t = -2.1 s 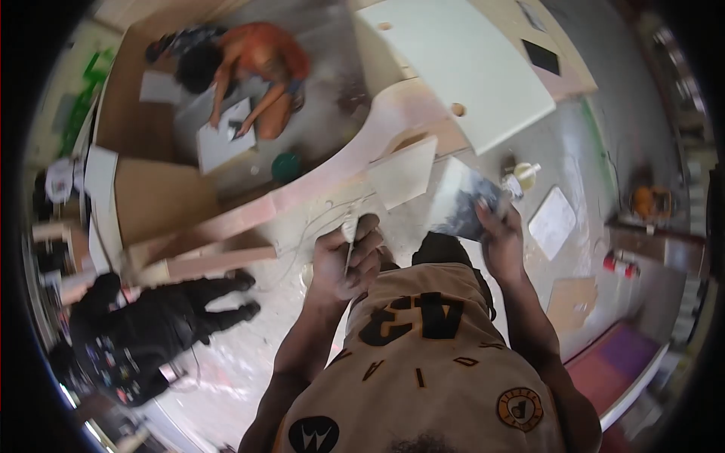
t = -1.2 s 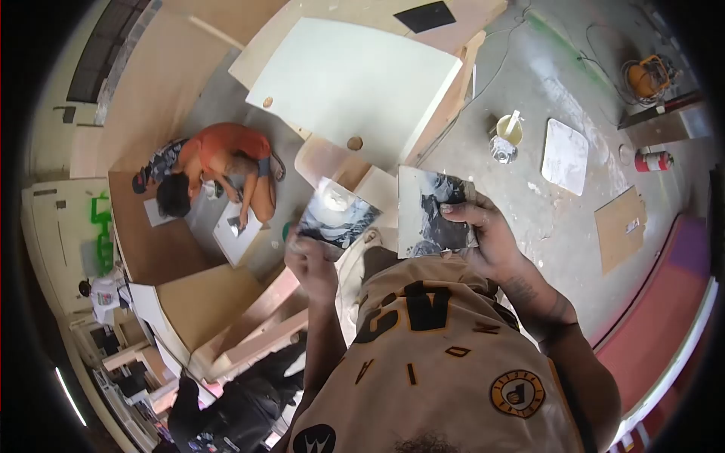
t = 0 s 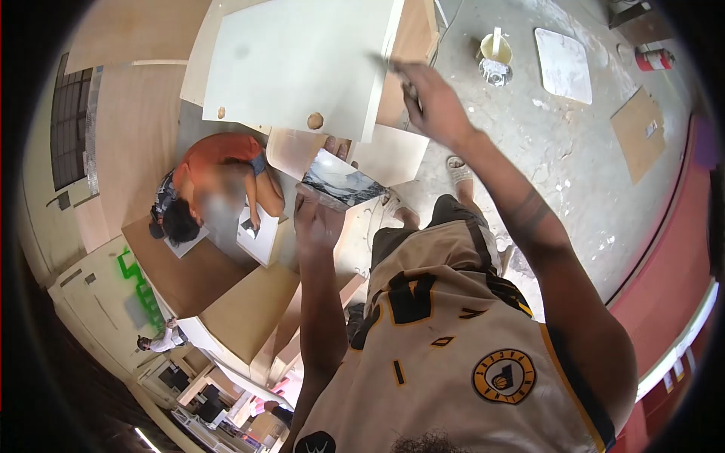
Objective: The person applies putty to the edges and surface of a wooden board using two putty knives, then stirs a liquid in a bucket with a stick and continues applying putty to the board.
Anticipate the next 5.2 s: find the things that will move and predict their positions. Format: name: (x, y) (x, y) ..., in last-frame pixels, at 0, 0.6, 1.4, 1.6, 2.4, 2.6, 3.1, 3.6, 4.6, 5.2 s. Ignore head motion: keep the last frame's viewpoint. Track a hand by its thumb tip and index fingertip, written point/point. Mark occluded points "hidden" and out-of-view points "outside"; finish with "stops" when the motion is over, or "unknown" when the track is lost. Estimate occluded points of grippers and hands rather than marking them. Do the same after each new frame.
putty-smeared metal scraper blade: (340, 181) (344, 204) (337, 220) (337, 221) (340, 239) (335, 241) (323, 173) (325, 160) (329, 236) (341, 237)
dark metal scraper blade: (391, 66) (381, 98) (372, 51) (319, 147) (356, 240) (387, 189) (408, 28) (385, 140) (424, 18) (382, 190)
left hand: (306, 186)/(324, 152) (313, 209)/(325, 169) (310, 227)/(318, 188) (311, 229)/(320, 193) (327, 233)/(343, 212) (310, 233)/(325, 215) (296, 176)/(308, 143) (297, 165)/(315, 137) (304, 228)/(315, 207) (323, 231)/(330, 212)
right hand: (409, 92)/(397, 62) (396, 120)/(375, 87) (379, 67)/(370, 49) (352, 159)/(324, 137) (378, 260)/(350, 269) (417, 201)/(380, 208) (442, 43)/(407, 29) (423, 154)/(379, 154) (451, 42)/(422, 15) (401, 215)/(366, 211)

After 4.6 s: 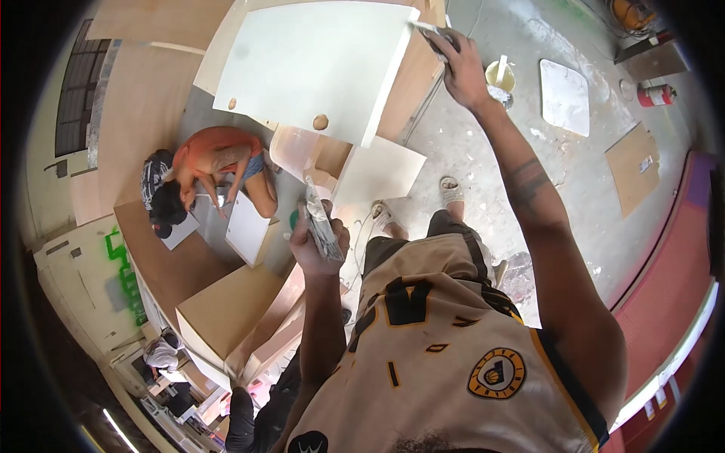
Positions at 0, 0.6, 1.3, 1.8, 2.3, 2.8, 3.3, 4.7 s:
putty-smeared metal scraper blade: (322, 224) (332, 231) (345, 250) (333, 256) (343, 261) (357, 231) (347, 192) (366, 205)
dark metal scraper blade: (433, 37) (377, 187) (429, 40) (398, 152) (409, 92) (400, 203) (445, 146) (420, 24)
left hand: (299, 214)/(312, 195) (315, 223)/(325, 206) (314, 230)/(335, 224) (305, 242)/(324, 230) (315, 242)/(336, 235) (335, 222)/(353, 206) (320, 215)/(326, 192) (343, 227)/(345, 207)
right hand: (454, 62)/(431, 35) (392, 213)/(360, 203) (449, 67)/(424, 40) (424, 168)/(391, 154) (421, 108)/(410, 91) (403, 233)/(386, 226) (457, 161)/(446, 141) (429, 46)/(420, 20)

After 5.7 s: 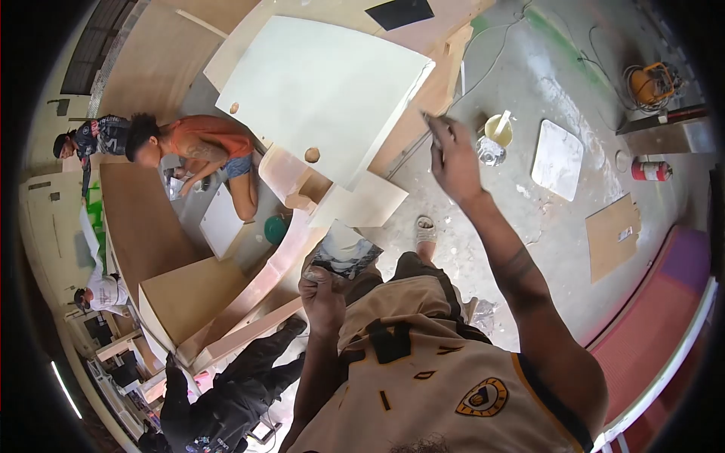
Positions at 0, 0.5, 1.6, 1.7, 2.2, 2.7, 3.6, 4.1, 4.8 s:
putty-smeared metal scraper blade: (344, 251) (344, 257) (344, 273) (341, 269) (349, 285) (350, 287) (362, 261) (348, 268) (348, 272)
dark metal scraper blade: (431, 125) (417, 77) (370, 279) (378, 265) (442, 69) (412, 124) (447, 84) (388, 156) (453, 118)
left hand: (319, 266)/(327, 247) (316, 267)/(331, 256) (326, 262)/(345, 245) (325, 255)/(342, 235) (319, 267)/(333, 249) (322, 269)/(335, 254) (338, 248)/(357, 226) (322, 258)/(349, 245) (322, 252)/(338, 240)
right hand: (440, 147)/(431, 117) (431, 101)/(419, 73) (383, 298)/(358, 312) (393, 285)/(368, 294) (468, 88)/(440, 67) (436, 143)/(409, 127) (463, 112)/(444, 81) (408, 182)/(379, 159) (467, 144)/(453, 114)

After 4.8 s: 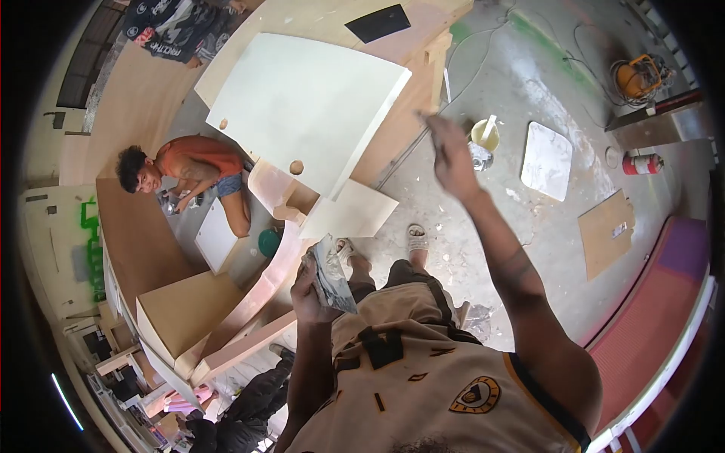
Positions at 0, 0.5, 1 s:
putty-smeared metal scraper blade: (331, 275) (337, 280) (346, 264)
dark metal scraper blade: (427, 122) (429, 84) (370, 270)
left hand: (305, 256)/(321, 245) (310, 261)/(325, 247) (329, 243)/(351, 230)
right hand: (443, 148)/(427, 119) (442, 96)/(427, 76) (386, 297)/(364, 299)

